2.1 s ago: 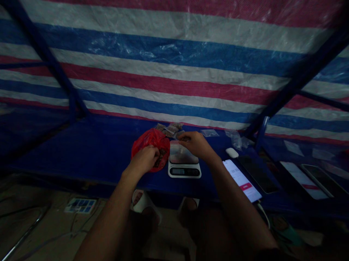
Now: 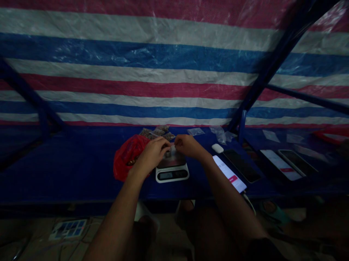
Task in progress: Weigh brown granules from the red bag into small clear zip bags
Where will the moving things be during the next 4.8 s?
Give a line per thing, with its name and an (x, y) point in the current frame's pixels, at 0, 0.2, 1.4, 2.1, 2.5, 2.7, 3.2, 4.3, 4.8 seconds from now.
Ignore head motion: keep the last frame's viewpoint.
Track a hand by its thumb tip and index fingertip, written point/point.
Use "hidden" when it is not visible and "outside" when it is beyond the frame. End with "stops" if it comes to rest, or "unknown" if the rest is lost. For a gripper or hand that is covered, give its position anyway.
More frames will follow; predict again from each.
left hand: (170, 147)/(172, 148) (168, 148)/(173, 149) (161, 149)/(163, 146) (141, 165)/(146, 164) (144, 167)/(148, 165) (145, 167)/(148, 166) (145, 153)/(148, 152) (141, 156)/(146, 155) (133, 165)/(136, 162)
right hand: (177, 146)/(174, 146) (177, 144)/(175, 143) (181, 148)/(176, 147) (167, 143)/(163, 142) (168, 140)/(165, 139) (169, 144)/(164, 144) (171, 138)/(169, 140) (154, 150)/(149, 153) (144, 158)/(143, 160)

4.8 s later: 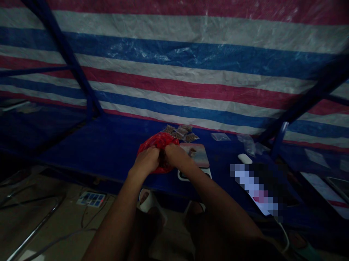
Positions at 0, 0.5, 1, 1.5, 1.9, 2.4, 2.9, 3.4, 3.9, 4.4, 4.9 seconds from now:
left hand: (158, 156)/(160, 155) (160, 156)/(163, 153) (158, 155)/(162, 154) (160, 155)/(163, 155) (161, 155)/(163, 155) (161, 155)/(163, 154) (162, 155)/(166, 155) (163, 155)/(166, 156) (160, 156)/(165, 156) (170, 147)/(173, 147) (196, 146)/(200, 147)
right hand: (169, 152)/(166, 154) (172, 149)/(169, 152) (168, 151)/(164, 153) (195, 145)/(192, 148) (195, 149)/(193, 149) (195, 149)/(192, 149) (204, 152)/(200, 152) (197, 145)/(193, 145) (200, 142)/(196, 142) stops

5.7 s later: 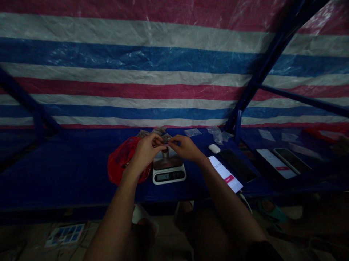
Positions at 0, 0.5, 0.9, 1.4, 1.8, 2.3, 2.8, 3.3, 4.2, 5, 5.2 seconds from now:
left hand: (167, 146)/(163, 142) (168, 150)/(169, 147) (167, 151)/(169, 144) (154, 148)/(156, 145) (143, 169)/(148, 163) (144, 162)/(148, 162) (165, 149)/(169, 147) (165, 150)/(169, 145) (160, 144)/(164, 138) (155, 150)/(156, 150) (155, 149)/(156, 149)

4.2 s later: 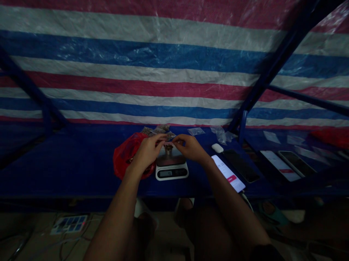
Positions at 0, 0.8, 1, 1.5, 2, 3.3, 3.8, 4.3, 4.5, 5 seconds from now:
small clear measuring cup: (168, 149) (168, 149) (168, 149) (168, 149) (168, 149) (166, 141) (173, 148) (171, 148) (171, 150) (171, 142)
small clear zip bag: (196, 131) (196, 131) (196, 131) (196, 131) (196, 131) (151, 148) (157, 152) (159, 153) (158, 152) (159, 147)
left hand: (164, 141)/(168, 135) (159, 147)/(159, 147) (159, 146)/(159, 146) (166, 142)/(170, 139) (151, 141)/(157, 139) (159, 153)/(154, 137) (162, 157)/(158, 146) (167, 156)/(163, 144) (166, 156)/(164, 146) (168, 151)/(164, 141)
right hand: (174, 143)/(171, 143) (178, 140)/(173, 138) (178, 140)/(174, 138) (180, 140)/(175, 138) (196, 131)/(191, 122) (156, 149)/(155, 133) (169, 154)/(167, 146) (167, 154)/(163, 147) (167, 156)/(160, 147) (165, 148)/(158, 138)

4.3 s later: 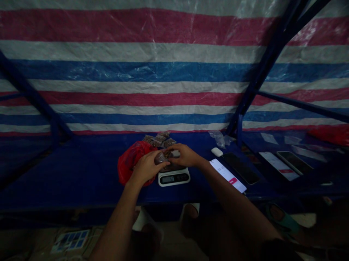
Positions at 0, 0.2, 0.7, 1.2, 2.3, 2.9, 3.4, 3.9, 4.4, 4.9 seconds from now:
small clear zip bag: (160, 159) (160, 158) (160, 153) (149, 156) (155, 161) (182, 140) (183, 144) (183, 148) stops
left hand: (168, 162)/(164, 151) (168, 162)/(165, 152) (169, 157)/(165, 147) (147, 144)/(152, 142) (153, 149)/(163, 155) (146, 157)/(147, 159) (135, 149)/(131, 144) (132, 152)/(136, 148) (139, 156)/(143, 150) (139, 174)/(144, 169)
right hand: (169, 160)/(164, 153) (168, 162)/(162, 154) (166, 154)/(160, 145) (172, 158)/(166, 149) (162, 153)/(159, 154) (187, 135)/(186, 134) (174, 145)/(171, 144) (152, 169)/(150, 169) (145, 177)/(143, 171) (148, 168)/(147, 169)

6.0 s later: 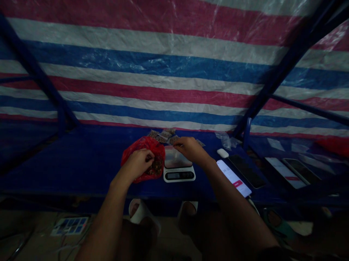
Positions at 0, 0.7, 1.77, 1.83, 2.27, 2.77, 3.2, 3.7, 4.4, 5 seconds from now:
left hand: (152, 159)/(155, 160) (179, 148)/(181, 148) (139, 167)/(134, 161) (140, 167)/(138, 157) (131, 161)/(132, 146) (122, 154)/(111, 142) (140, 164)/(144, 158) (144, 167)/(143, 164) (145, 165)/(147, 163) (143, 161)/(147, 160)
right hand: (176, 146)/(171, 147) (185, 140)/(179, 138) (162, 172)/(159, 169) (163, 171)/(160, 169) (155, 173)/(152, 167) (151, 165)/(153, 164) (146, 165)/(145, 162) (147, 159)/(145, 160) (151, 159)/(148, 159) (156, 148)/(153, 150)

